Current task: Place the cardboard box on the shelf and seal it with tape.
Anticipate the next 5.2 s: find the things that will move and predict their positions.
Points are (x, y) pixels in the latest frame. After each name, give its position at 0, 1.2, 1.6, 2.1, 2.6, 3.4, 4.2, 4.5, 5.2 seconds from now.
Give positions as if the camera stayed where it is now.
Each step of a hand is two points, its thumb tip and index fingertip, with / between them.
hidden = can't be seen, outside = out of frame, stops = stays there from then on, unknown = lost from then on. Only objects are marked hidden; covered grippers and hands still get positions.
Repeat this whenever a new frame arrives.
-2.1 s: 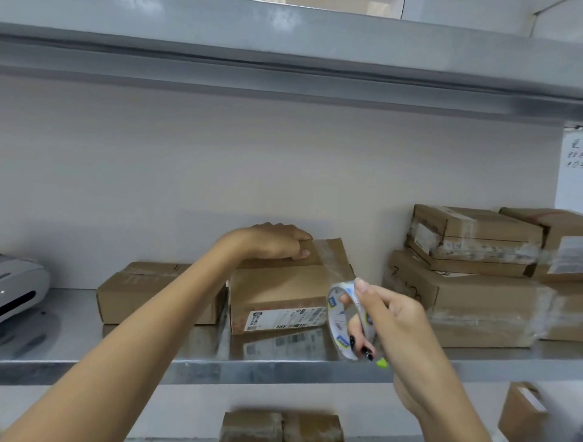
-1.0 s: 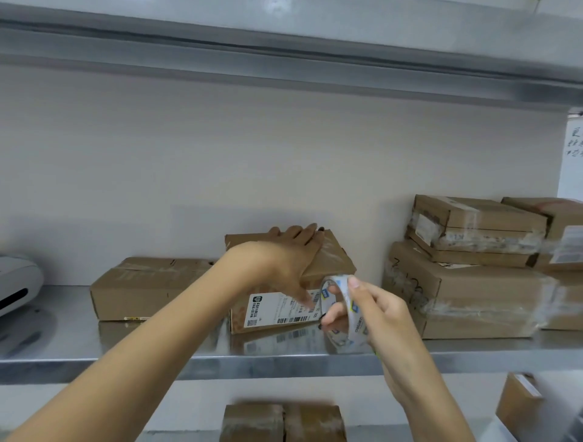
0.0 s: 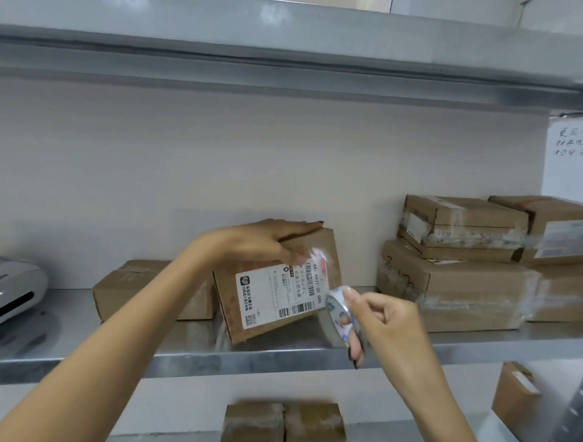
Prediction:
roll of clear tape: (344, 319) (341, 320) (327, 317) (325, 313) (322, 310) (338, 254) (349, 318) (345, 325) (356, 301)
left hand: (306, 264)/(323, 228) (296, 227)/(320, 221) (297, 240)/(304, 239) (303, 252)/(299, 256) (292, 293)/(303, 251) (305, 259)/(324, 233) (300, 256)/(321, 232) (300, 250)/(321, 227) (304, 281)/(310, 242)
right hand: (344, 286)/(340, 326) (328, 296)/(326, 321) (316, 285)/(311, 311) (329, 284)/(313, 314) (328, 304)/(310, 328) (349, 241)/(330, 249) (345, 287)/(333, 304) (335, 294)/(325, 311) (367, 260)/(336, 281)

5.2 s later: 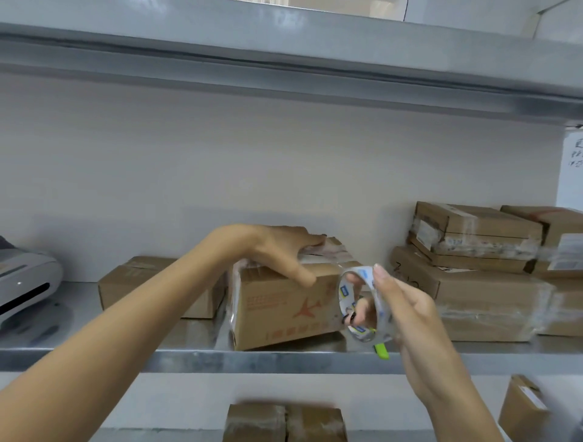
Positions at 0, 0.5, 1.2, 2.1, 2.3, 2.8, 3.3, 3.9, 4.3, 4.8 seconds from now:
cardboard box with shipping label and red print: (291, 296) (285, 292) (281, 292) (287, 277) stops
roll of clear tape: (365, 305) (346, 294) (332, 315) (332, 315) (332, 315) (332, 316) (330, 313) stops
green utility knife: (381, 348) (381, 348) (381, 348) (395, 308) (423, 288) (403, 267) (386, 272) (380, 260) (390, 237) (368, 225)
left hand: (313, 283)/(320, 245) (309, 278)/(319, 243) (303, 280)/(316, 240) (299, 283)/(306, 239) (286, 250)/(290, 242) (345, 296)/(322, 285) (340, 288)/(331, 277) (351, 297)/(332, 276) (338, 283)/(331, 277) (334, 277)/(332, 278)
right hand: (378, 265)/(346, 285) (361, 273)/(341, 312) (382, 302)/(378, 315) (388, 303)/(368, 293) (410, 289)/(390, 269) (353, 251)/(343, 252) (337, 261)/(324, 252) (341, 246)/(325, 236) (352, 223)/(341, 212) (337, 230)/(339, 255)

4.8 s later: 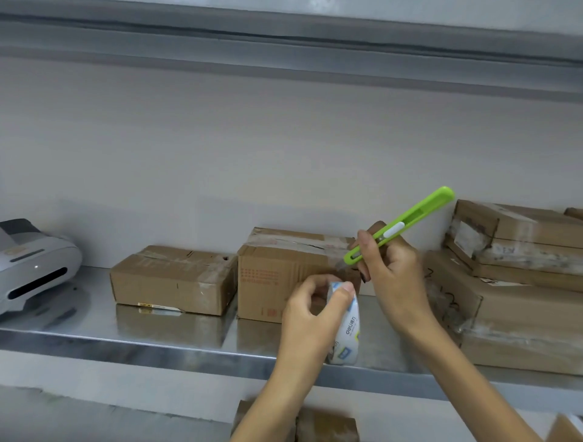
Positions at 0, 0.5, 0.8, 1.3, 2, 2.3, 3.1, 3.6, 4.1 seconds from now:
roll of clear tape: (343, 323) (340, 322) (338, 320) (330, 320) (336, 339) (369, 389) (435, 366) (429, 350) (407, 307)
green utility knife: (397, 227) (383, 235) (426, 235) (388, 328) (393, 330) stops
left hand: (352, 285)/(350, 284) (345, 282)/(349, 281) (344, 280)/(347, 280) (339, 280)/(347, 280) (345, 308)/(348, 294) (381, 325)/(391, 339) (373, 361)/(370, 348) (379, 362)/(378, 354) (306, 243)/(304, 220)
right hand: (360, 230)/(360, 258) (347, 245)/(353, 262) (389, 241)/(383, 268) (374, 304)/(390, 299) (382, 274)/(371, 261) (339, 376)/(378, 305) (367, 376)/(388, 311) (384, 369)/(384, 369) (378, 301)/(379, 286)

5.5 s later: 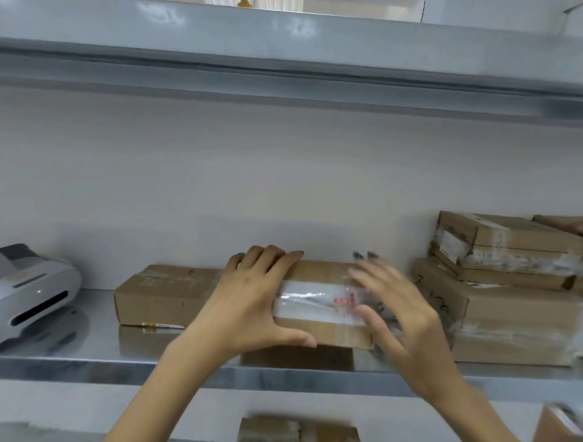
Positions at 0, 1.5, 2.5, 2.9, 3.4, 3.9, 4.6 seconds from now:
cardboard box with shipping label and red print: (305, 305) (303, 310) (315, 301) (310, 297) (352, 313) outside outside
left hand: (318, 340)/(303, 253) (314, 306)/(304, 264) (312, 341)/(308, 251) (276, 246)/(259, 230) (295, 232)/(312, 257) outside outside/(403, 428)
right hand: (352, 302)/(346, 272) (329, 278)/(322, 267) (364, 247)/(333, 281) (369, 255)/(338, 261) (443, 276)/(402, 278) outside (491, 440)/outside

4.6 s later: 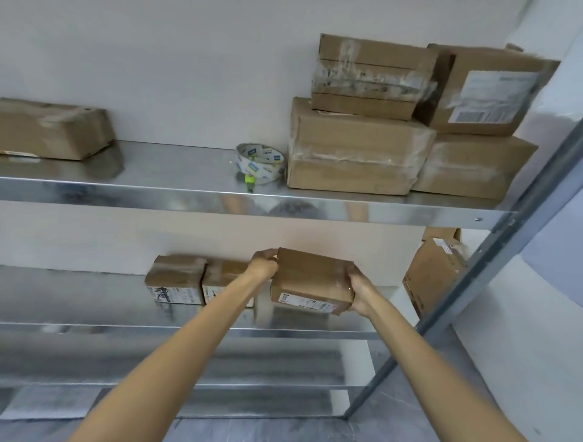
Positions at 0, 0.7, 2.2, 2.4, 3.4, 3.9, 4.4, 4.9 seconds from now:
cardboard box with shipping label and red print: (312, 282) (295, 286) (291, 276) stops
small flat cardboard box: (53, 130) (53, 130) (53, 130) (53, 130) (72, 134) (140, 147) (155, 151) (149, 147)
left hand: (271, 270)/(281, 257) (260, 272)/(266, 269) (143, 208)/(170, 210) (66, 156)/(98, 160) (14, 119)/(4, 112) (80, 119)/(73, 120) (105, 122)/(108, 104) (104, 120)/(108, 104)
right hand: (349, 263)/(333, 268) (323, 271)/(320, 278) (217, 221)/(187, 236) (168, 189)/(136, 203) (85, 115)/(77, 120) (175, 133)/(185, 141) (191, 131)/(197, 117) (192, 129)/(197, 114)

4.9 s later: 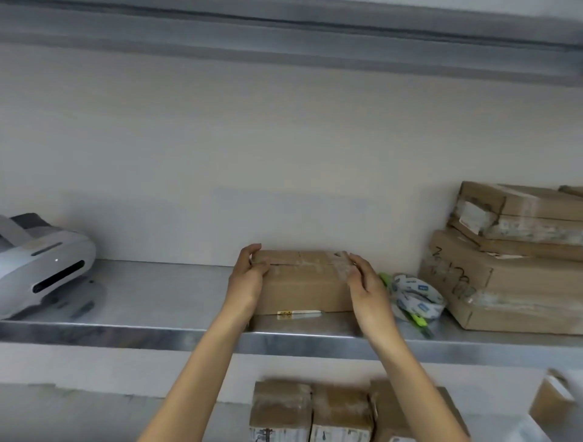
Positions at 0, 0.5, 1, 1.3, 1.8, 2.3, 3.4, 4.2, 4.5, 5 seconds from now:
roll of clear tape: (417, 298) (417, 298) (417, 298) (417, 298) (401, 297) (420, 260) (375, 295) (372, 299) (379, 327) (377, 312)
left hand: (263, 258)/(264, 242) (264, 258)/(260, 246) (276, 273)/(264, 238) (280, 279)/(255, 229) (280, 278)/(252, 231) (285, 283)/(257, 229) (374, 251)/(375, 258) (355, 205)/(358, 213) (354, 191)/(361, 198) (356, 213)/(354, 217)
right hand: (351, 267)/(347, 250) (350, 269)/(347, 257) (351, 299)/(368, 275) (376, 287)/(382, 262) (394, 304)/(383, 286) (413, 277)/(410, 277) (371, 277)/(376, 255) (375, 295)/(360, 289) (378, 303)/(362, 337) (377, 286)/(362, 314)

